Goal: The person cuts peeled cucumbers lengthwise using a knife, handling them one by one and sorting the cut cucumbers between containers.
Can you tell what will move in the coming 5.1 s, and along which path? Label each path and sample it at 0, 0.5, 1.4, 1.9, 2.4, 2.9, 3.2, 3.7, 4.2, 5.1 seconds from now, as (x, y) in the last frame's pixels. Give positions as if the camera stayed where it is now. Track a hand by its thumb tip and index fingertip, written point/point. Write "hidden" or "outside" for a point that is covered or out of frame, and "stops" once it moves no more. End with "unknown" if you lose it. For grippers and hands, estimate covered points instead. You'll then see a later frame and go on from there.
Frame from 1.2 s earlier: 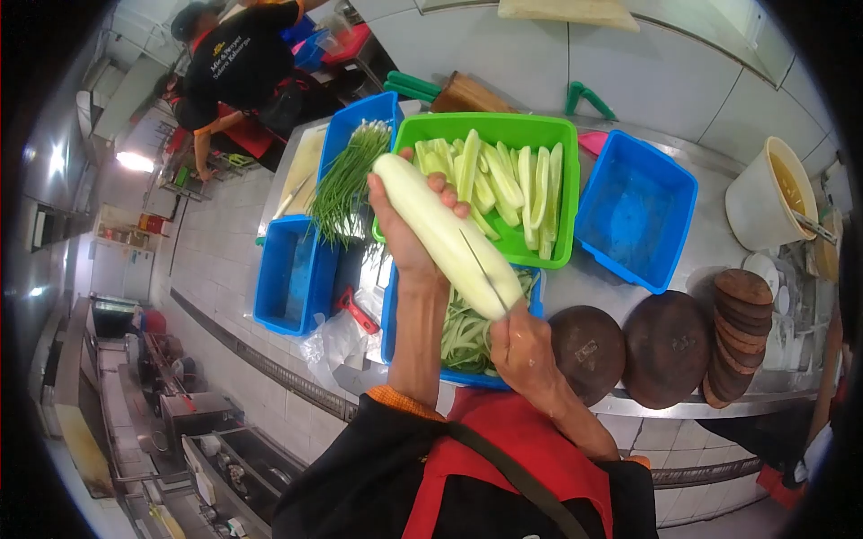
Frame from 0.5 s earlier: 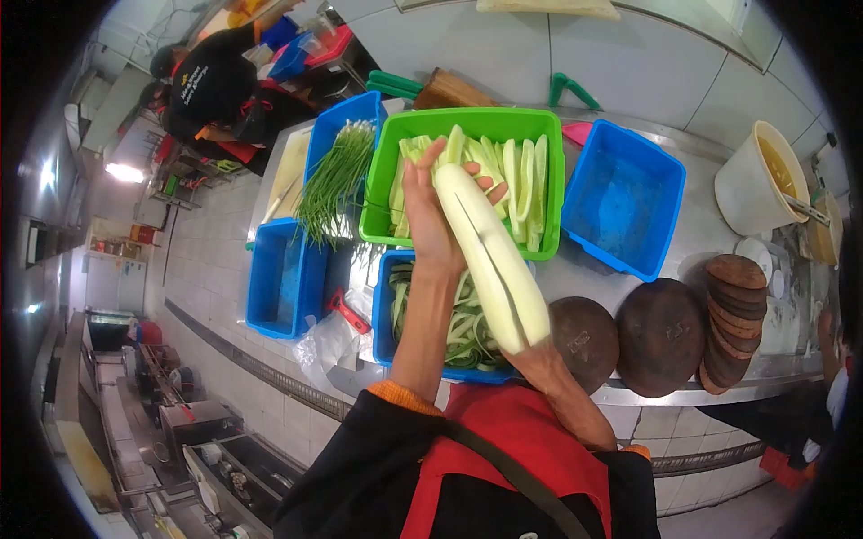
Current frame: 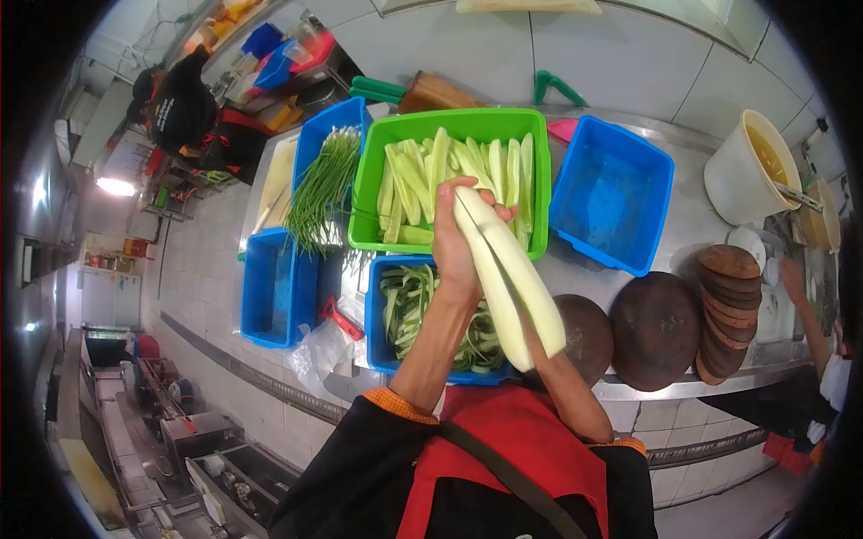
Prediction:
blue-handled knife: hidden (463, 174) (557, 180) (490, 243) (502, 270) (488, 259) (466, 225) (457, 184) (480, 182) (536, 138)
peeled cucumber: (510, 276) (495, 215) (485, 195) (459, 196) (465, 229) (478, 266) (474, 271) (459, 201) (489, 208) (516, 221)
left hand: (441, 187)/(472, 181) (536, 253)/(479, 180) (506, 211)/(464, 181) (418, 172)/(469, 165) (371, 168)/(409, 135) (404, 190)/(431, 161) (402, 198)/(426, 165) (503, 227)/(457, 188) (507, 234)/(477, 196) (534, 257)/(502, 210)
right hand: (507, 272)/(493, 261) (512, 218)/(517, 185) (558, 196)/(556, 187) (503, 280)/(502, 258) (494, 304)/(492, 270) (475, 296)/(484, 253) (468, 287)/(477, 243) (493, 228)/(493, 189) (503, 200)/(504, 167) (547, 162)/(550, 141)

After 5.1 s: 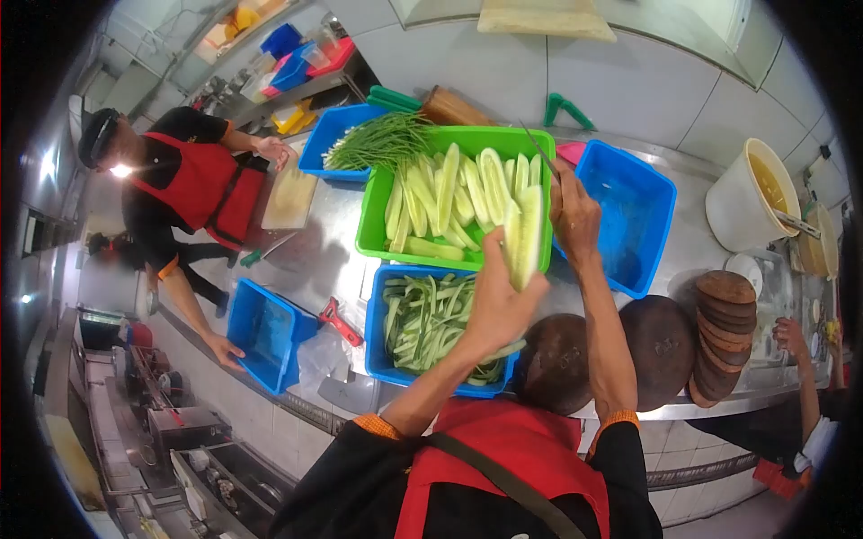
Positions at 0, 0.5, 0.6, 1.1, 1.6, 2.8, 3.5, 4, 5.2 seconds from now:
blue-handled knife: (546, 159) (554, 220) (548, 223) (541, 221) (538, 242) (504, 283) (494, 213) (490, 185) (538, 217)
peeled cucumber: (525, 237) (458, 196) stops
peeled cucumber half: (494, 183) (494, 183) (499, 178) (517, 197) (497, 217) (505, 251) (535, 277) (519, 260) (435, 202)
left hand: (538, 274)/(510, 227) (517, 207)/(484, 182) (515, 199)/(483, 184) (525, 233)/(495, 203) (456, 169)/(496, 168) (423, 143)/(465, 126) (464, 197)/(507, 192) (533, 262)/(514, 231) (463, 229)/(426, 175)
right hand: (555, 183)/(559, 163) (558, 218)/(543, 223) (554, 224)/(533, 228) (533, 228)/(524, 228) (525, 272)/(532, 245) (494, 328)/(499, 290) (512, 267)/(521, 224) (528, 235)/(527, 195) (528, 240)/(536, 231)

